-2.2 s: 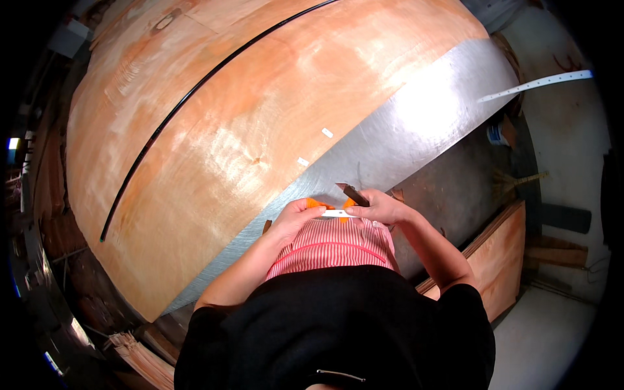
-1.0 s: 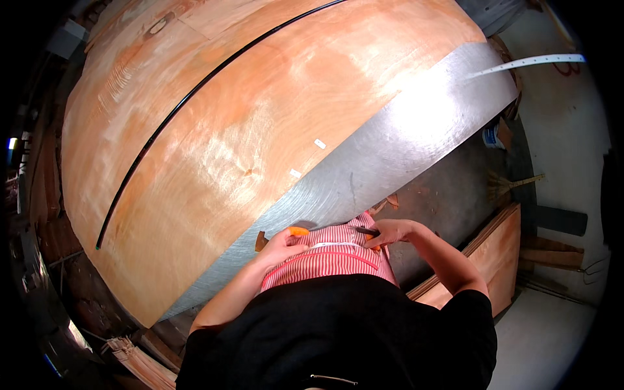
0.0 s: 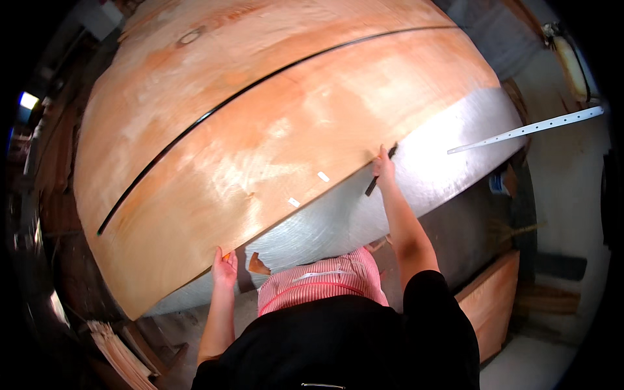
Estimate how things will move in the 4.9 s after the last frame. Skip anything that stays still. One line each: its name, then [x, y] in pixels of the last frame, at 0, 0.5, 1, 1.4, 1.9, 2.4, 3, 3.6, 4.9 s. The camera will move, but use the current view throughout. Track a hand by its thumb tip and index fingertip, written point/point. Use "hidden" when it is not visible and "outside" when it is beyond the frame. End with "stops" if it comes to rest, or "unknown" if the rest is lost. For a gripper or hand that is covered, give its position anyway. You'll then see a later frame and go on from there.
dark utility knife: [381, 170] [387, 173] [388, 188] [396, 191] [362, 161] [306, 83] [320, 83] [303, 85] [312, 82]
long black rod: [239, 95] [239, 95] [239, 95] [239, 95] [266, 130] [264, 79] [235, 114] [237, 102] [243, 66]
large veneer sheet with knot hole: [249, 112] [241, 98] [242, 82] [235, 83] [220, 76] [223, 59] [211, 66] [211, 71] [240, 65]
left hand: [217, 248]/[223, 248] [221, 251]/[226, 250] [229, 266]/[234, 266] [234, 257]/[251, 267] [201, 138]/[220, 138] [163, 101]/[172, 100] [151, 119]/[163, 116] [153, 116]/[162, 116] [222, 87]/[210, 72]
right hand: [379, 150]/[376, 159] [385, 155]/[386, 163] [383, 171]/[386, 179] [386, 175]/[385, 184] [348, 154]/[347, 161] [309, 83]/[308, 80] [321, 78]/[313, 68] [306, 82]/[304, 73] [311, 77]/[312, 76]

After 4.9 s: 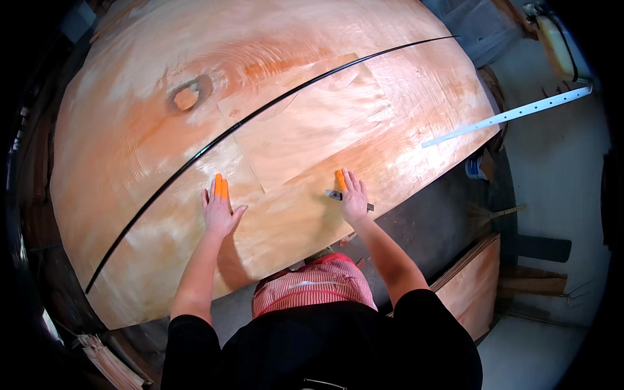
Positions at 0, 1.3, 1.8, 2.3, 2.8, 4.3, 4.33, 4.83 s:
dark utility knife: [346, 199] [339, 187] [341, 187] [347, 182] [335, 122] [303, 114] [303, 112] [242, 105]
long black rod: [249, 118] [249, 118] [249, 118] [229, 98] [151, 37] stops
large veneer sheet with knot hole: [253, 151] [231, 139] [236, 147] [228, 146] [183, 88] stops
small veneer sheet with leaf-shaped cutouts: [307, 125] [307, 125] [309, 126] [308, 123] [284, 102] [191, 135] [191, 134] [165, 148]
left hand: [244, 207]/[223, 181] [179, 149]/[166, 134] [193, 178]/[171, 158] [155, 153]/[149, 135] [197, 114]/[199, 139] [137, 182]/[133, 185] [138, 178]/[132, 180] [175, 181]/[157, 169]
right hand: [345, 194]/[345, 188] [337, 170]/[332, 168] [341, 169]/[334, 168] [345, 164]/[339, 164] [341, 102]/[336, 105] [290, 104]/[290, 108] [289, 102]/[290, 106] [231, 111]/[234, 106]

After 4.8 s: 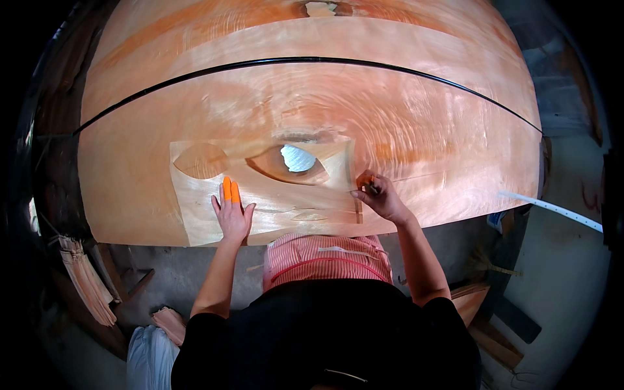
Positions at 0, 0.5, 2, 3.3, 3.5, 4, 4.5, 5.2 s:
dark utility knife: [371, 188] [380, 158] [301, 183] [327, 132] [325, 133] [354, 184] [369, 189] [422, 155]
small veneer sheet with leaf-shaped cutouts: [265, 190] [295, 158] [297, 148] [297, 148] [297, 148] [297, 148] [297, 148] [306, 159]
left hand: [254, 204]/[235, 183] [284, 178]/[265, 156] [269, 163]/[249, 144] [272, 162]/[256, 143] [285, 162]/[285, 142] [284, 163]/[285, 142] [283, 164]/[285, 143] [285, 164]/[279, 140]
right hand: [357, 187]/[362, 183] [380, 157]/[374, 155] [308, 189]/[313, 193] [340, 134]/[338, 131] [344, 140]/[341, 136] [355, 195]/[359, 195] [371, 190]/[374, 180] [404, 160]/[409, 168]

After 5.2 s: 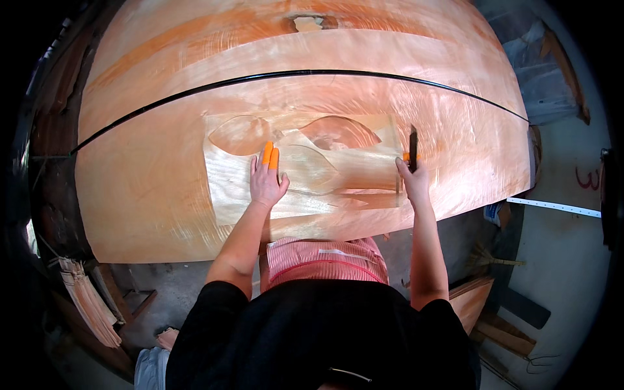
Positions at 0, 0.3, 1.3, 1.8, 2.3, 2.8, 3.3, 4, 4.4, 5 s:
dark utility knife: [413, 154] [387, 214] [353, 247] [337, 241] [381, 210] [350, 178] [370, 174] [319, 158] [334, 171] [326, 185]
small veneer sheet with leaf-shaped cutouts: [304, 168] [299, 173] [272, 52] [339, 42] stops
white paper tape strip: [339, 253] [339, 253] [339, 253] [330, 253] [360, 204] [340, 178] [361, 177] [313, 170] [317, 171] [317, 190]
left hand: [285, 174]/[278, 151] [285, 173]/[267, 149] [230, 108]/[217, 84] [294, 194]/[293, 171] [333, 203]/[331, 175] [336, 202]/[335, 174] [336, 202]/[334, 176] [296, 168]/[295, 155] [296, 170]/[296, 157] [310, 215]/[309, 191]
right hand: [397, 161]/[403, 167] [375, 206]/[382, 203] [350, 257]/[351, 248] [340, 256]/[344, 253] [369, 211]/[370, 217] [340, 178]/[341, 184] [369, 181]/[370, 187] [308, 159]/[309, 163] [324, 175]/[327, 183] [326, 196]/[328, 199]

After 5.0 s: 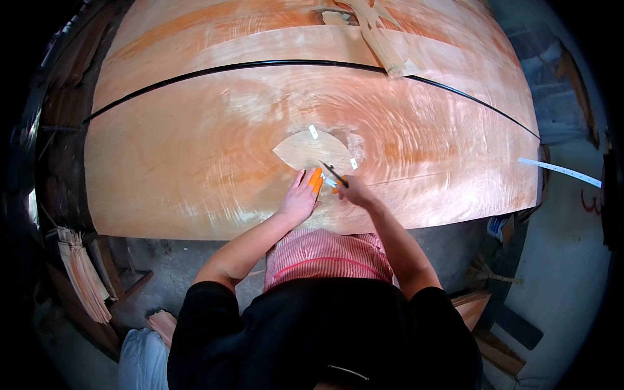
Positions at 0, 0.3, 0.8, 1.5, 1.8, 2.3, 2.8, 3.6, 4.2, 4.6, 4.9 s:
dark utility knife: [337, 176] [358, 173] [295, 150] [337, 190] [346, 209] [361, 190] [291, 225] [135, 227] [119, 191] [114, 194] [115, 196]
long black rod: [317, 62] [317, 62] [317, 62] [317, 62] [317, 62] [317, 62] [317, 62] [317, 62] [317, 62] [317, 62] [132, 104]
white paper tape strip: [329, 180] [345, 175] [277, 151] [282, 155] [282, 155] [282, 155] [282, 155] hidden hidden hidden hidden
left hand: [319, 204]/[320, 180] [312, 189]/[308, 168] [288, 180]/[276, 161] [274, 178]/[267, 159] [218, 207]/[195, 198] [233, 244]/[217, 232] [218, 298]/[216, 299] [173, 305]/[175, 305] [119, 262]/[119, 260] [89, 165]/[86, 156] [104, 140]/[104, 129]
right hand: [337, 187]/[338, 191] [349, 177]/[345, 179] [284, 153]/[288, 159] [332, 193]/[334, 192] [349, 217]/[355, 215] [358, 195]/[364, 192] [294, 230]/[286, 222] [137, 227]/[131, 224] [121, 187]/[117, 176] [116, 193]/[117, 182] [115, 196]/[120, 191]

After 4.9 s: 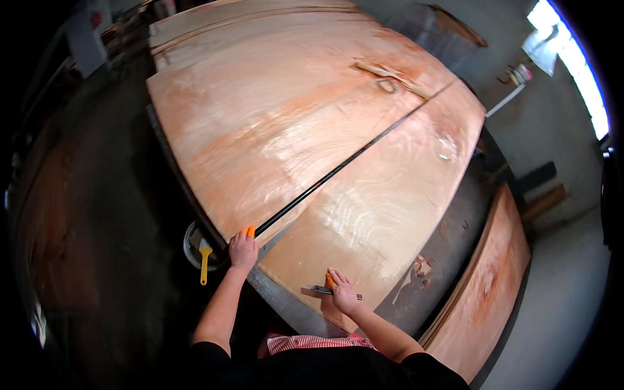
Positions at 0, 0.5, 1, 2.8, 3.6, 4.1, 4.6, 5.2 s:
dark utility knife: [330, 292] [328, 291] [331, 291] [322, 281] [363, 335] [363, 334] [405, 385] outside
long black rod: [356, 156] [379, 146] [325, 106] [372, 223] [312, 321] [342, 355] outside outside
large veneer sheet with knot hole: [385, 210] [385, 210] [385, 210] [400, 241] [429, 250] [447, 234] [471, 324] [479, 338]
leaf-shaped veneer patch: [447, 147] [447, 147] [447, 147] [447, 147] hidden hidden [529, 278] [530, 304]
left hand: [256, 243]/[251, 228] [268, 238]/[254, 238] [230, 200]/[222, 212] [287, 342]/[278, 335] [313, 331]/[306, 333] [314, 366]/[313, 356] [327, 347]/[322, 342] [368, 345]/[357, 345]
right hand: [334, 289]/[332, 281] [330, 288]/[327, 280] [330, 290]/[327, 276] [320, 286]/[317, 281] [359, 337]/[357, 334] [352, 333]/[356, 329] [407, 380]/[404, 384] outside

